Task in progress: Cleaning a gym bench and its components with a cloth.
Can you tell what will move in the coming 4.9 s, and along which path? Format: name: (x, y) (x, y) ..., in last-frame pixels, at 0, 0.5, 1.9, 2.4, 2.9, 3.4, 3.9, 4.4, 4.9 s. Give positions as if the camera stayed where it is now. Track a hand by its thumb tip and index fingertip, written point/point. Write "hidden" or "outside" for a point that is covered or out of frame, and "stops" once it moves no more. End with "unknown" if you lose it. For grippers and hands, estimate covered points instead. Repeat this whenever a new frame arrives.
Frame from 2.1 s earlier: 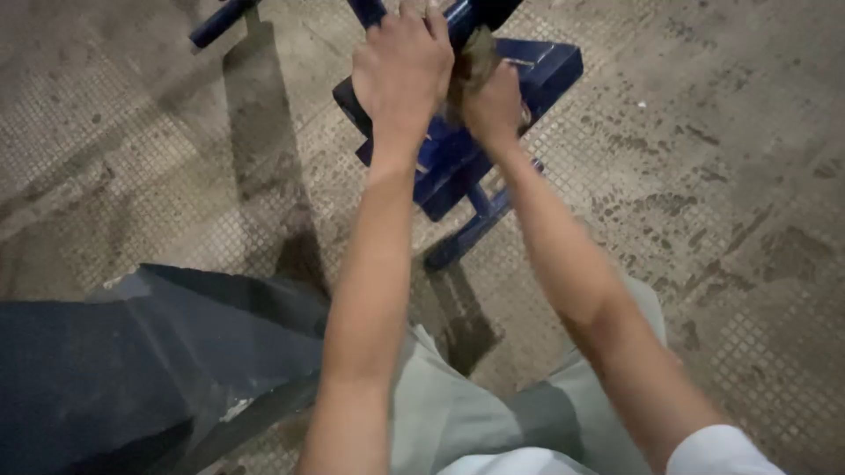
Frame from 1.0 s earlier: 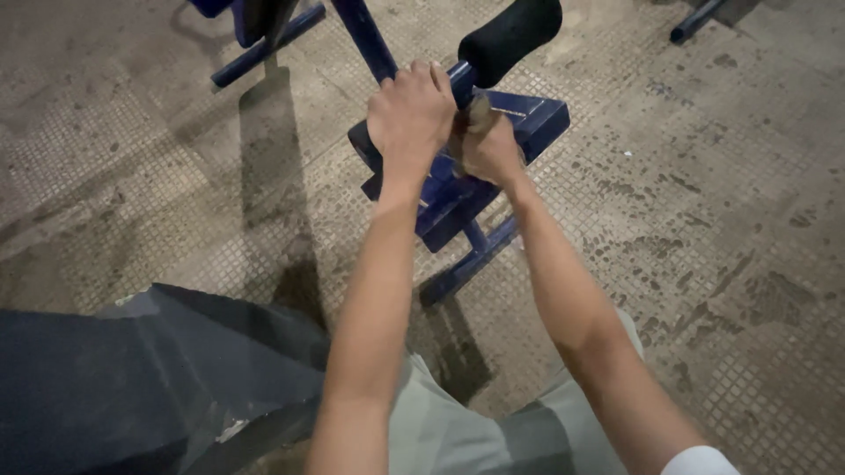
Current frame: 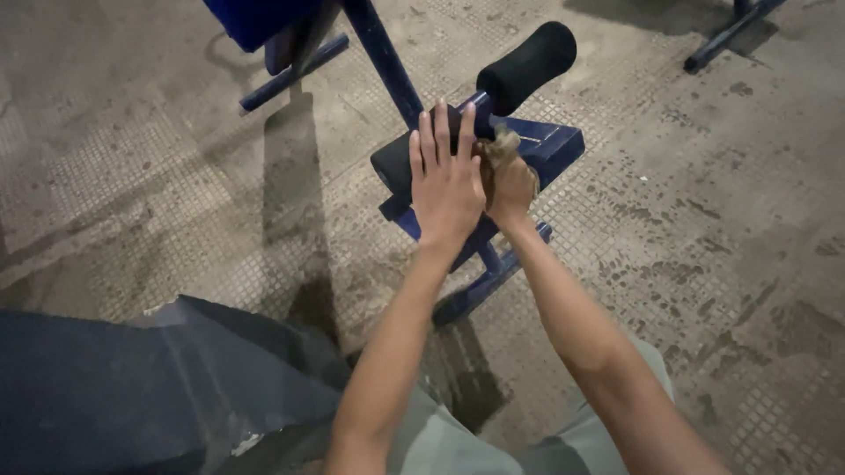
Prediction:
beige cleaning cloth: (500, 148) (494, 143) (498, 159) (504, 163) (517, 165) (533, 127) (457, 59) (542, 113) (462, 118)
black foam roller pad: (415, 150) (416, 156) (411, 147) (405, 163) (363, 161) (426, 75) (434, 90) (445, 86) (438, 63)
left hand: (474, 156)/(466, 105) (475, 149)/(467, 108) (414, 177)/(393, 166) (404, 194)/(382, 180) (400, 206)/(342, 125) (463, 101)/(432, 62) (473, 104)/(416, 37) (471, 114)/(417, 38) (422, 69)/(404, 26)
right hand: (478, 148)/(499, 142) (467, 151)/(471, 144) (482, 170)/(506, 161) (489, 171)/(504, 162) (501, 161)/(497, 167) (529, 124)/(538, 119) (455, 96)/(448, 57) (558, 88)/(543, 89) (445, 153)/(442, 121)

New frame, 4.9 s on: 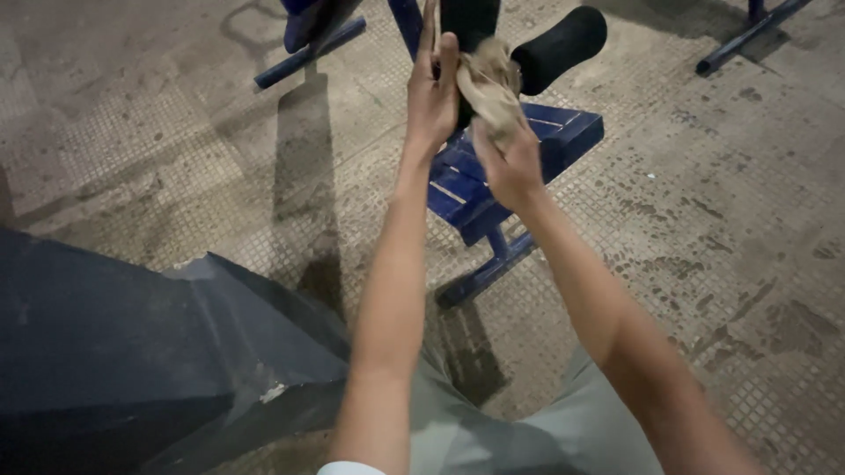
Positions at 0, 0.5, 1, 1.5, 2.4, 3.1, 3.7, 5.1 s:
beige cleaning cloth: (491, 90) (554, 40) (527, 129) (527, 60) (536, 59) (531, 59) (536, 84) (506, 99)
black foam roller pad: (469, 37) (479, 59) (477, 56) (477, 55) (477, 69) (474, 78) (481, 100) (361, 158)
left hand: (453, 42)/(435, 0) (458, 53)/(444, 2) (453, 43)/(444, 10) (488, 62)/(466, 37) (501, 70)/(478, 29) (479, 64)/(470, 46) (478, 73)/(481, 51) (322, 136)/(347, 118)
right hand: (474, 123)/(471, 92) (532, 41)/(547, 20) (560, 125)/(541, 122) (510, 66)/(490, 58) (513, 65)/(500, 51) (510, 58)/(511, 59) (527, 73)/(509, 69) (490, 135)/(505, 86)

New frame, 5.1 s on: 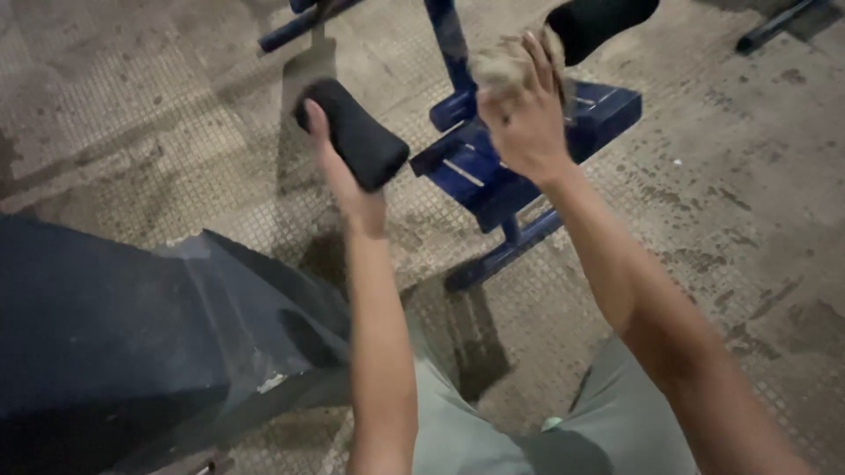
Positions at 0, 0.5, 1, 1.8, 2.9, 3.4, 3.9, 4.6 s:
beige cleaning cloth: (512, 69) (480, 86) (445, 99) (440, 89) (465, 92) (479, 73) (523, 131) (542, 106)
black foam roller pad: (354, 135) (403, 154) (390, 151) (390, 149) (400, 162) (402, 162) (397, 174) (415, 135)
left hand: (311, 110)/(338, 89) (366, 126)/(387, 116) (360, 128)/(369, 120) (360, 130)/(370, 121) (390, 130)/(389, 124) (396, 132)/(394, 125) (425, 164)/(388, 132) (437, 159)/(397, 117)
right hand: (494, 110)/(512, 54) (428, 87)/(432, 86) (416, 128)/(425, 85) (399, 88)/(399, 87) (430, 105)/(444, 90) (460, 92)/(472, 71) (512, 145)/(521, 119) (545, 96)/(537, 100)

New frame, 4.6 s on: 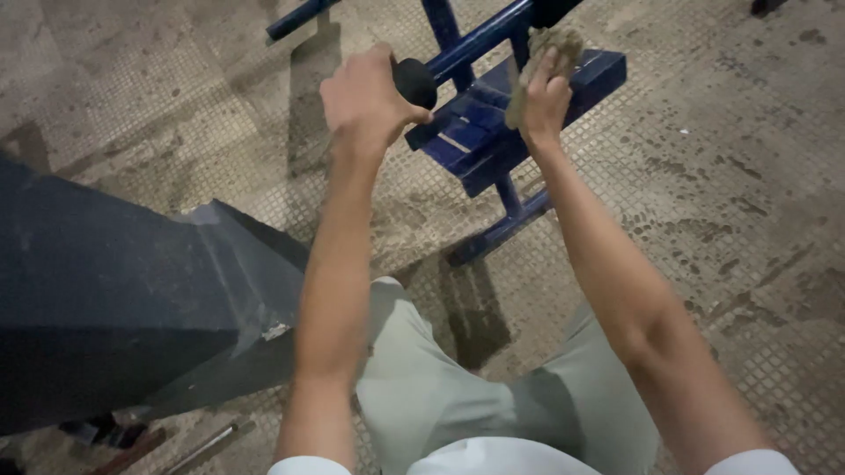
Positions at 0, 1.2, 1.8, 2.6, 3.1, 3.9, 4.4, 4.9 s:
black foam roller pad: (407, 87) (433, 72) (426, 80) (463, 47) (463, 50) (461, 51) (461, 58) (468, 42)
left hand: (429, 113)/(389, 67) (453, 95)/(427, 42) (366, 51)/(396, 42) (423, 22)/(434, 3) (416, 40)/(425, 23) (444, 86)/(410, 38) (451, 86)/(419, 44) unknown
right hand: (549, 49)/(543, 55) (538, 56)/(546, 48) (540, 57)/(546, 58) (536, 58)/(549, 50) (534, 58)/(545, 52) (534, 68)/(540, 76) (529, 72)/(543, 67) (546, 72)/(557, 62)

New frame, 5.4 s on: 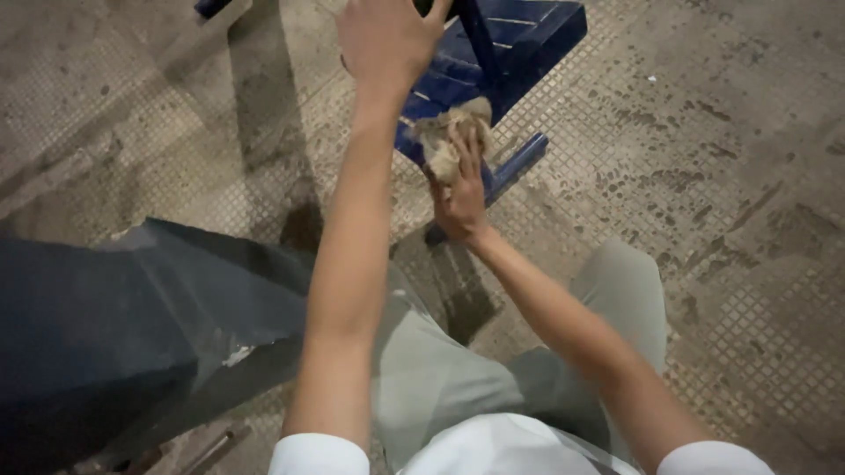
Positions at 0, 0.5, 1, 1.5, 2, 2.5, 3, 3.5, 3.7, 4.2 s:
beige cleaning cloth: (449, 135) (478, 131) (489, 112) (520, 61) (528, 48) (509, 70) (547, 12) (552, 10) (523, 46) (546, 18)
left hand: outside outside outside outside (427, 8)/outside (426, 7)/outside (429, 9)/outside (427, 14)/outside (440, 19)/outside (445, 16)/outside
right hand: (441, 168)/(455, 127) (463, 149)/(491, 122) (464, 136)/(499, 106) (502, 75)/(528, 42) (507, 66)/(526, 36) (485, 91)/(508, 52) (513, 39)/(539, 1) (531, 10)/outside (500, 56)/(549, 15) (529, 31)/outside

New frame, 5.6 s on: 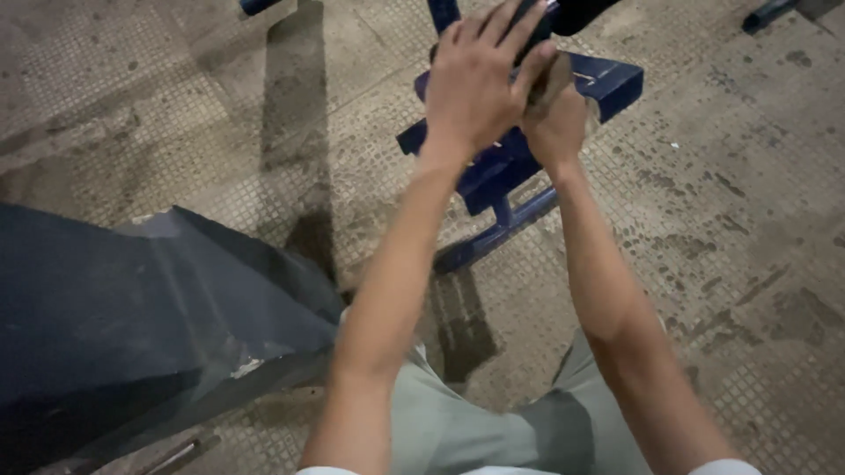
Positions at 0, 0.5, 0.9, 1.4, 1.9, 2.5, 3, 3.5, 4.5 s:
beige cleaning cloth: (554, 92) (514, 181) (489, 157) (490, 169) (477, 184) (429, 147) (441, 141) (433, 158) (481, 140)
left hand: (548, 57)/(539, 5) (462, 219)/(434, 180) (460, 229)/(422, 194) (445, 219)/(429, 178) (448, 225)/(437, 186) (435, 225)/(411, 189) (442, 232)/(407, 193) (437, 235)/(403, 192) (445, 237)/(412, 187)
right hand: (525, 74)/(538, 63) (491, 221)/(496, 192) (472, 194)/(472, 160) (447, 190)/(467, 168) (468, 194)/(482, 175) (422, 170)/(419, 149) (435, 165)/(423, 147) (424, 186)/(400, 179) (457, 169)/(443, 148)

